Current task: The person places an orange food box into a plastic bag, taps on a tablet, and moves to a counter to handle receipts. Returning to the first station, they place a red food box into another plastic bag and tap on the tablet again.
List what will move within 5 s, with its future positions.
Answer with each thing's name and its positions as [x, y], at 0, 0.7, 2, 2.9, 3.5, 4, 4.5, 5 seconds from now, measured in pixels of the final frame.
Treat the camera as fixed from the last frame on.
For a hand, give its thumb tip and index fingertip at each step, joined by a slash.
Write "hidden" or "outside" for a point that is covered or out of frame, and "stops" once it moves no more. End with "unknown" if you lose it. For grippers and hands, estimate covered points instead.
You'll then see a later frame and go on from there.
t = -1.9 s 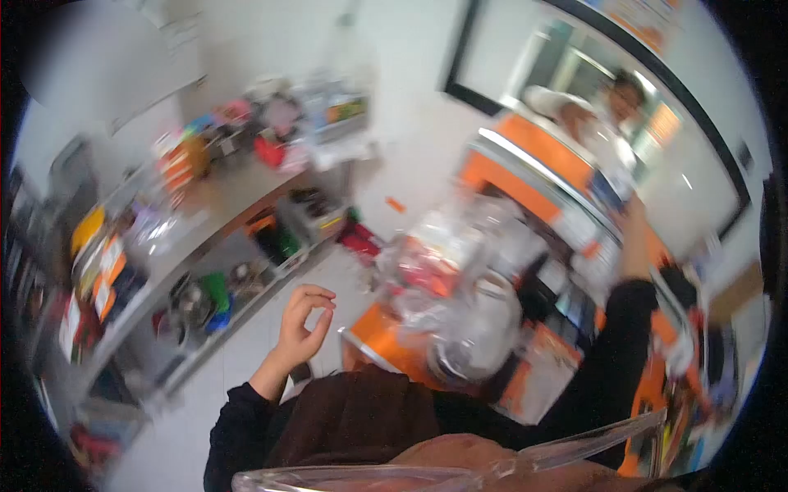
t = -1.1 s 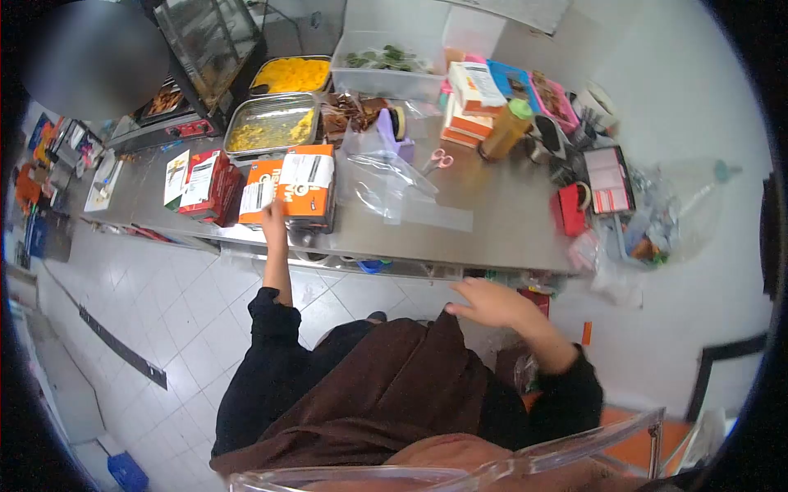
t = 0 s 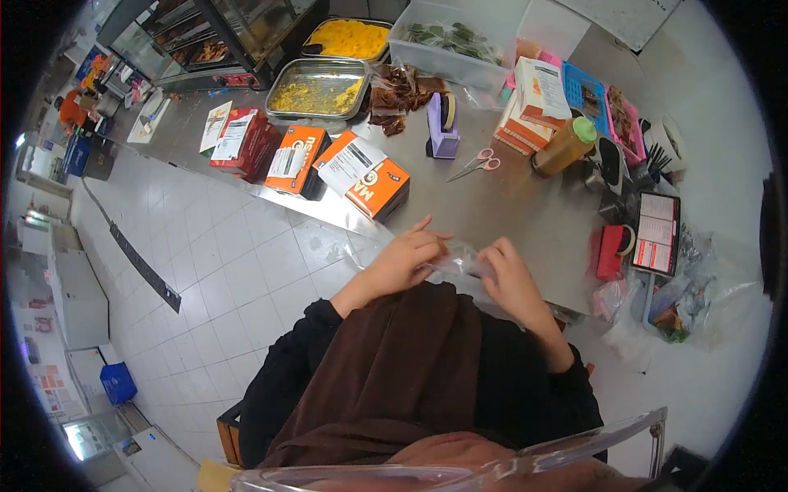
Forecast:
large orange food boxes with receipt: [362, 176] [362, 176] [362, 176] [362, 176] [369, 174] [390, 190] [532, 232] [533, 230]
clear plastic carrier bag: [449, 261] [489, 258] [456, 208] [494, 281] [520, 230] [519, 243] [519, 243] [527, 252]
left hand: [431, 264]/[438, 257] [435, 235]/[418, 219] [353, 204]/[347, 200] [436, 251]/[445, 247] [344, 143]/[333, 126] [364, 173]/[365, 174] [508, 223]/[506, 218] [509, 181]/[508, 176]
right hand: [482, 266]/[486, 258] [495, 287]/[487, 281] [564, 273]/[570, 256] [573, 291]/[559, 287] [476, 233]/[475, 223] [422, 208]/[423, 201] [565, 250]/[556, 249] [576, 228]/[578, 222]

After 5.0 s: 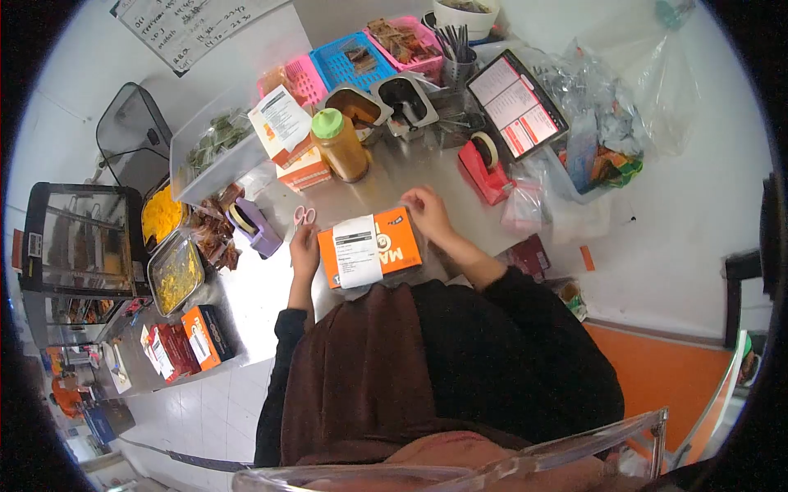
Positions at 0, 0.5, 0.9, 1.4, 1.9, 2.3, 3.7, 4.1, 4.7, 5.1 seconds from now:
clear plastic carrier bag: [376, 277] [411, 236] [413, 235] [415, 235] [416, 238] [409, 258] [395, 278] stops
small clear plastic packet: hidden [422, 74] [420, 76] [430, 81] [435, 88] [389, 117] hidden hidden hidden hidden
left hand: [317, 230]/[315, 225] [322, 279]/[320, 284] [321, 279]/[323, 285] [324, 279]/[326, 283] [340, 298]/[335, 291] [351, 301]/[350, 295] [335, 317]/[334, 306] [330, 305]/[337, 300] [326, 305]/[332, 297] [338, 306]/[338, 298]
right hand: [408, 206]/[406, 197] [432, 77]/[430, 72] [426, 78]/[430, 76] [428, 74]/[428, 71] [430, 72]/[433, 73] [387, 167]/[389, 160] [510, 155]/[518, 139] [504, 154]/[513, 138] [505, 133]/[510, 117] [535, 120]/[543, 104]

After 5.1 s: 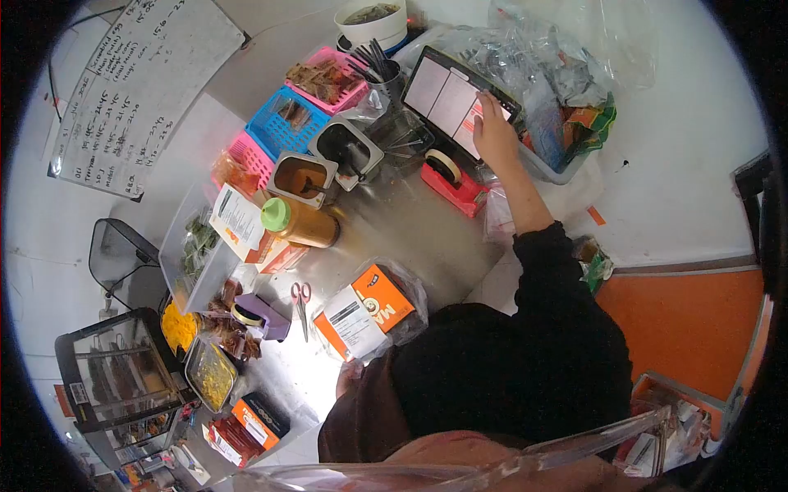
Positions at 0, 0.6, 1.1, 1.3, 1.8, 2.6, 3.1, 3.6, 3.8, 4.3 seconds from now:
left hand: [359, 366]/[358, 358] [360, 367]/[359, 359] [351, 366]/[354, 360] [349, 366]/[354, 361] [355, 368]/[356, 357] [351, 368]/[356, 359] [353, 368]/[357, 360] [353, 368]/[356, 359] [356, 371]/[357, 361] [351, 357]/[331, 347]
right hand: [480, 118]/[482, 96] [476, 137]/[475, 115] [472, 157]/[469, 142] [471, 162]/[468, 148] [474, 158]/[472, 143] [477, 167]/[472, 151] [495, 145]/[499, 123] [484, 159]/[484, 142] [478, 165]/[475, 150] [416, 261]/[421, 250]

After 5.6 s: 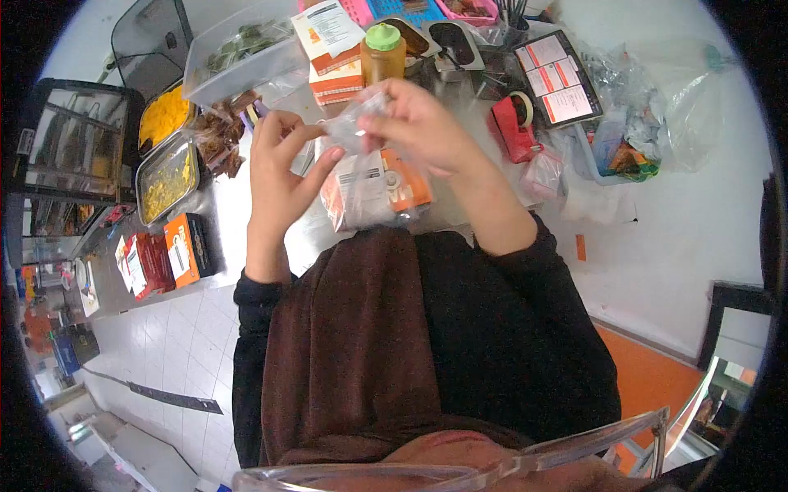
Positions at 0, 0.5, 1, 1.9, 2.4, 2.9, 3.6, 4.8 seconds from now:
large orange food boxes with receipt: [376, 187] [376, 187] [436, 167] [418, 171] stops
clear plastic carrier bag: [364, 154] [380, 171] [431, 151] [414, 166] [419, 168] [423, 170] [412, 164] [405, 172]
left hand: [346, 169]/[317, 110] [395, 160]/[396, 147] [392, 141]/[393, 141] [392, 147]/[392, 153] [398, 161]/[392, 158] [405, 162]/[404, 155] [397, 158]/[395, 156] [390, 165]/[388, 155]
right hand: [362, 121]/[356, 104] [424, 160]/[400, 140] [475, 157]/[455, 154] [553, 120]/[554, 105] [494, 76]/[494, 77] [485, 84]/[482, 80] [410, 183]/[411, 172] [416, 157]/[415, 159]

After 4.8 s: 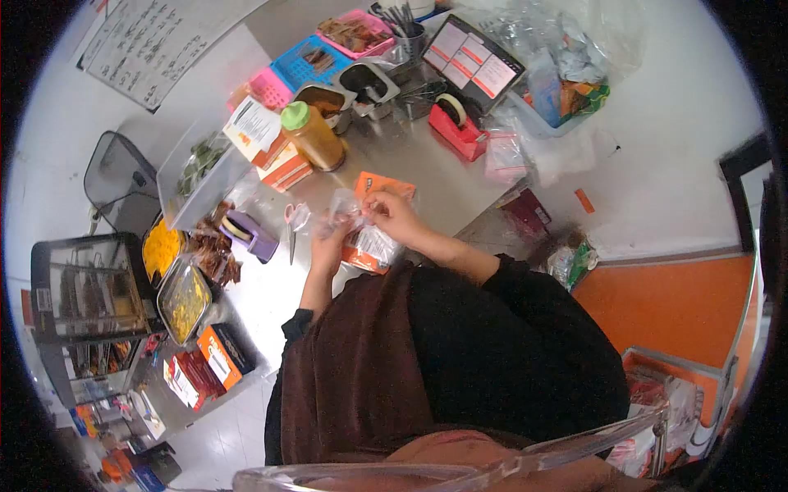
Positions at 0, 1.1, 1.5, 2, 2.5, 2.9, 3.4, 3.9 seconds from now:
large orange food boxes with receipt: [378, 221] [378, 221] [378, 221] [378, 221] [375, 237] [522, 407] outside outside
clear plastic carrier bag: [363, 224] [355, 225] [359, 224] [360, 225] [362, 233] [522, 416] outside outside
left hand: [349, 223]/[344, 215] [329, 222]/[323, 217] [336, 216]/[329, 214] [336, 221]/[327, 216] [341, 236]/[335, 217] [495, 388]/[508, 376] outside outside
right hand: [365, 207]/[366, 209] [455, 159]/[455, 155] [485, 130]/[482, 133] [482, 127]/[488, 107] [520, 208]/[550, 184] [491, 461]/[558, 483] outside outside

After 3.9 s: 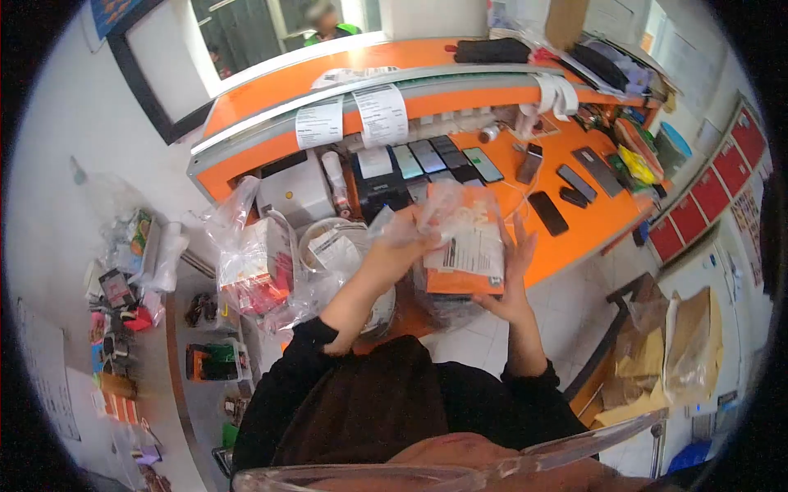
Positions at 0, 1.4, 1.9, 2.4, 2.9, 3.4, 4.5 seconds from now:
large orange food boxes with receipt: [464, 246] [452, 221] [452, 221] [452, 221] [452, 221] [452, 221] hidden
clear plastic carrier bag: [456, 246] [471, 301] [471, 301] [471, 301] [471, 301] [471, 301] hidden
white paper receipt: [319, 123] [480, 234] [491, 288] [475, 242] [484, 247] [482, 247] hidden
left hand: [437, 236]/[432, 218] [445, 268]/[440, 271] [497, 288]/[489, 236] [479, 279]/[462, 255] [481, 284]/[464, 267] [480, 295]/[469, 272] outside
right hand: [470, 294]/[522, 224] [538, 257]/[633, 192] [565, 285]/[638, 207] [488, 193]/[514, 149] [520, 177]/[512, 172] [497, 296]/[536, 262] [197, 475]/[187, 466]

